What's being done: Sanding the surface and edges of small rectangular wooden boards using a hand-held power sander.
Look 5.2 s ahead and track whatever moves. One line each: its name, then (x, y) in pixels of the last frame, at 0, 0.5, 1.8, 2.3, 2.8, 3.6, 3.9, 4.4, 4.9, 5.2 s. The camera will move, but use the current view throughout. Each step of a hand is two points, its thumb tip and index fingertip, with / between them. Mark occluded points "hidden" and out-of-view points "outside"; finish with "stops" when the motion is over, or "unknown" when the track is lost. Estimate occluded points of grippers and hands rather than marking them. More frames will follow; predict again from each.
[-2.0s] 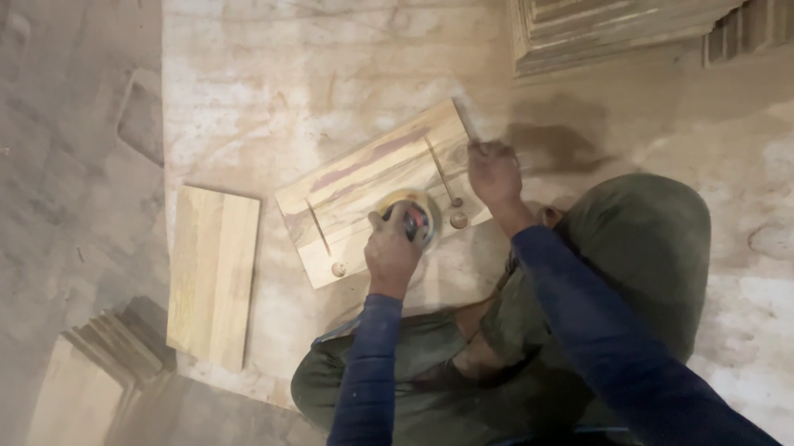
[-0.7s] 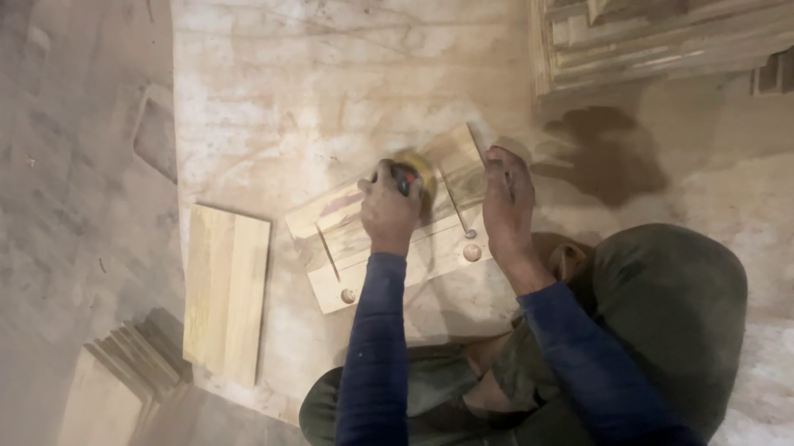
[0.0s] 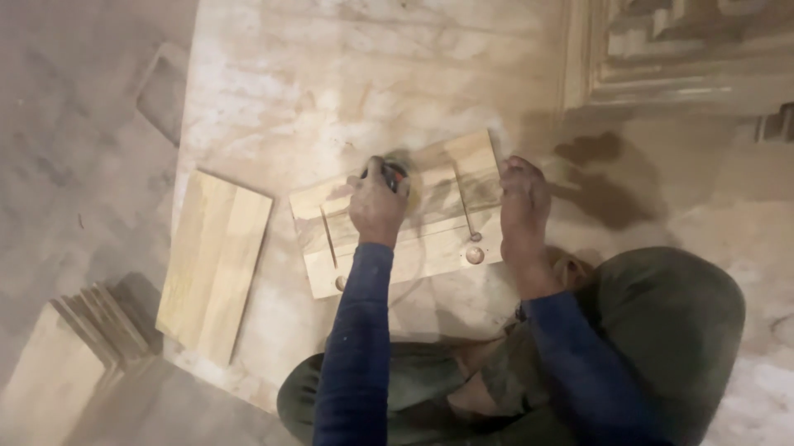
yellow and black power sander: (393, 182) (387, 198) (322, 222) (333, 220) (393, 191) (325, 220) (312, 234) (355, 207) (390, 194) (343, 207)
wooden board with grooves and holes: (402, 213) (391, 227) (389, 237) (392, 238) (390, 234) (394, 232) stops
left hand: (407, 182)/(382, 163) (400, 200)/(374, 180) (330, 220)/(311, 203) (347, 219)/(322, 204) (404, 188)/(396, 172) (335, 217)/(311, 202) (323, 231)/(297, 220) (368, 210)/(342, 190) (411, 194)/(391, 174) (357, 208)/(334, 187)
right hand: (509, 176)/(509, 162) (500, 170)/(497, 163) (501, 176)/(491, 176) (495, 180)/(484, 178) (498, 177)/(490, 174) (484, 180)/(483, 176) stops

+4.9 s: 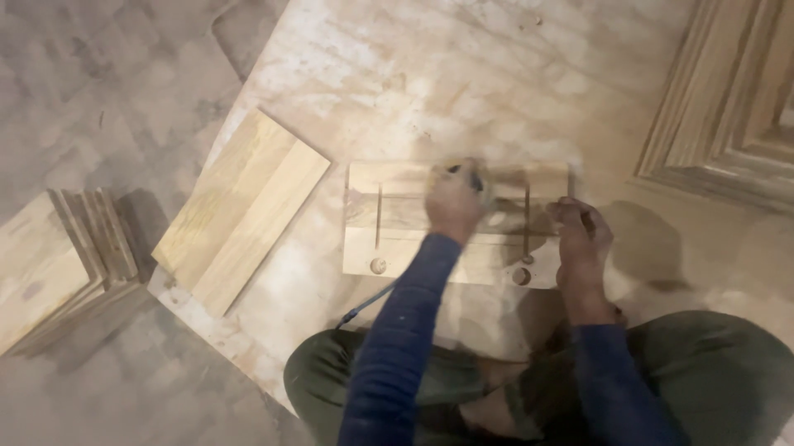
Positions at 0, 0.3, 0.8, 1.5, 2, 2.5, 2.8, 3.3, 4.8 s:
yellow and black power sander: (466, 187) (410, 183) (366, 200) (491, 205) (378, 204) (472, 187) (488, 187) (357, 205) (360, 209)
left hand: (488, 194)/(476, 168) (424, 189)/(409, 160) (377, 199)/(361, 188) (510, 208)/(502, 186) (389, 208)/(368, 184) (494, 191)/(477, 165) (498, 191)/(493, 163) (365, 205)/(344, 185) (371, 213)/(352, 194)

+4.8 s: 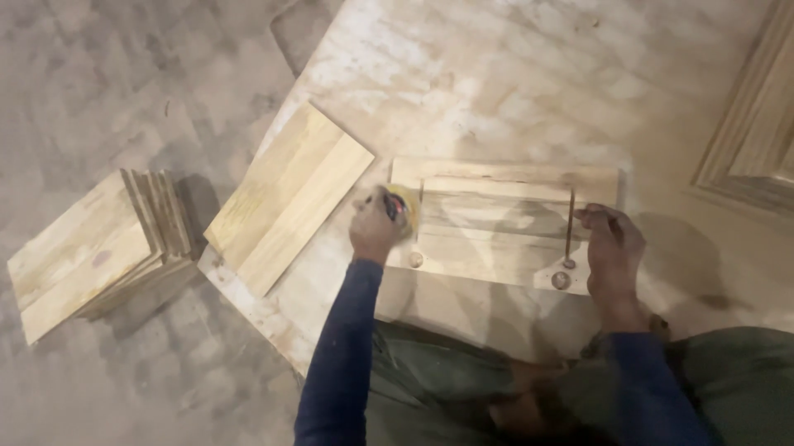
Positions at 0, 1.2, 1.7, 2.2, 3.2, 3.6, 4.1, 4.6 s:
yellow and black power sander: (393, 208) (452, 175) (583, 178) (398, 176) (423, 201) (447, 232) (516, 282) (306, 277)
wooden board with grooves and holes: (501, 224) (501, 223) (495, 214) (498, 217) (498, 210) (497, 208) (485, 202) (465, 228)
left hand: (404, 212)/(387, 193) (462, 179)/(449, 157) (590, 176)/(598, 159) (411, 175)/(394, 157) (433, 209)/(414, 181) (456, 244)/(444, 217) (518, 285)/(527, 263) (330, 263)/(300, 250)
right hand: (594, 216)/(590, 209) (638, 212)/(636, 203) (669, 209)/(671, 205) (660, 205)/(663, 203) (692, 206)/(686, 196) (661, 196)/(662, 183) (611, 204)/(617, 214) (548, 218)/(559, 220)

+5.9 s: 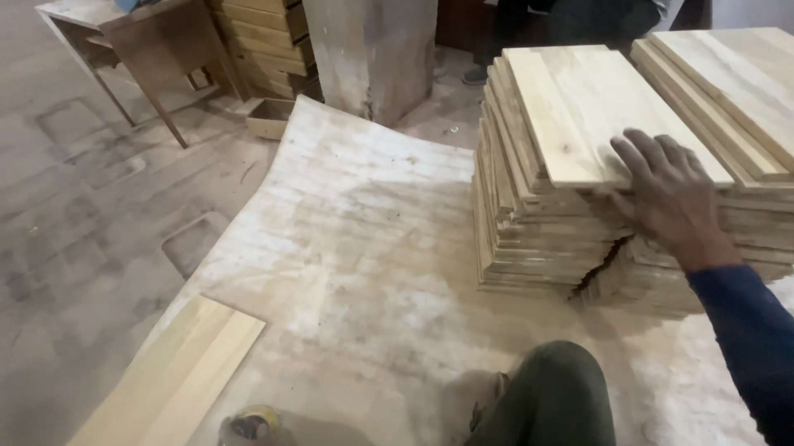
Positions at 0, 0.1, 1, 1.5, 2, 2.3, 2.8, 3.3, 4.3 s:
yellow and black power sander: hidden hidden outside outside outside outside outside outside (359, 364)
plain wooden board with yellow streak: (167, 384) (167, 384) (167, 384) (170, 395) (198, 346) (218, 351) (327, 333) (356, 342) (403, 326)
right hand: (600, 191)/(619, 142) (586, 181)/(610, 134) (364, 254)/(363, 231) (221, 350)/(243, 320) (296, 297)/(319, 303) (318, 309)/(315, 316) (426, 337)/(419, 335) (432, 371)/(437, 376) (437, 383)/(437, 382)

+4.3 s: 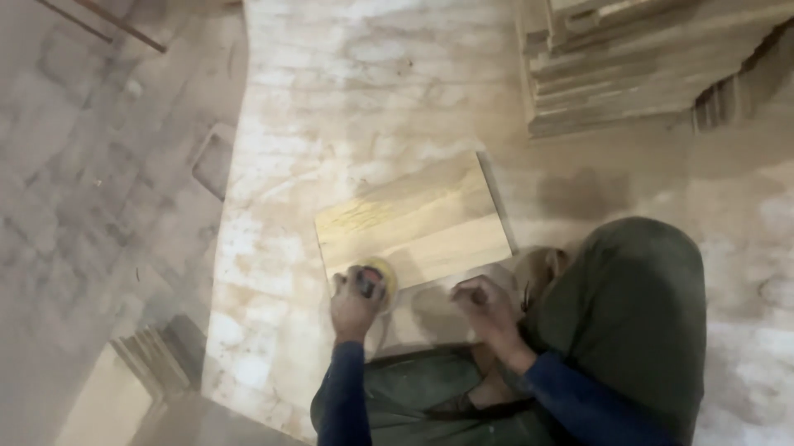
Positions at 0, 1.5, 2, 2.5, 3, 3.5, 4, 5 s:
yellow and black power sander: (371, 282) (422, 267) (434, 250) (354, 268) (478, 207) (336, 242) (448, 188) (327, 221)
left hand: (381, 283)/(357, 270) (430, 271)/(419, 249) (443, 253)/(433, 230) (363, 267)/(341, 257) (499, 209)/(481, 187) (343, 236)/(320, 233) (476, 194)/(450, 170) (335, 216)/(312, 212)
right hand: (457, 297)/(457, 293) (528, 179)/(530, 173) (530, 194)/(533, 183) (513, 192)/(517, 179) (528, 191)/(527, 175) (513, 188)/(517, 177) (519, 186)/(523, 175) (512, 190)/(516, 176)

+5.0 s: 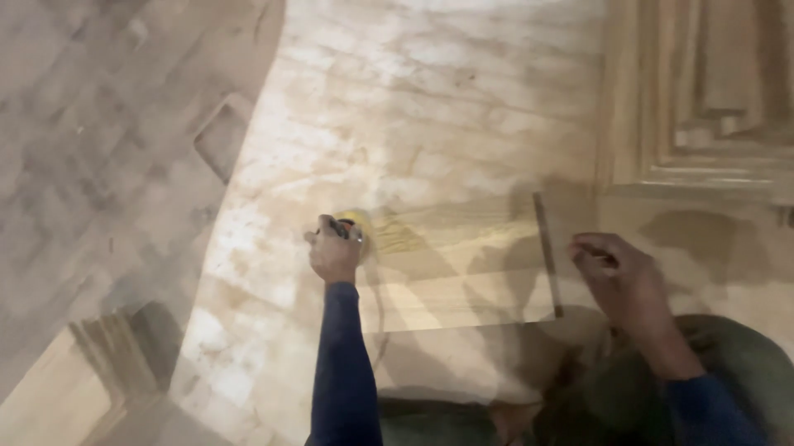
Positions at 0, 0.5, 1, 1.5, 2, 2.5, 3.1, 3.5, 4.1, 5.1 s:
yellow and black power sander: (347, 233) (492, 207) (540, 248) (548, 306) (519, 211) (392, 232) (399, 222) (529, 210) (340, 249) (407, 252)
left hand: (357, 228)/(332, 221) (507, 210)/(489, 186) (552, 255)/(544, 223) (567, 317)/(560, 278) (536, 217)/(520, 188) (408, 234)/(385, 219) (416, 225)/(382, 200) (534, 212)/(530, 188) (356, 244)/(327, 235) (425, 249)/(402, 231)
right hand: (579, 254)/(585, 237) (584, 251)/(584, 238) (609, 249)/(612, 240) (609, 254)/(607, 243) (600, 262)/(599, 241) (594, 252)/(596, 244) (583, 251)/(586, 241) (593, 252)/(589, 244) (595, 246)/(594, 236) (603, 241)/(602, 232)

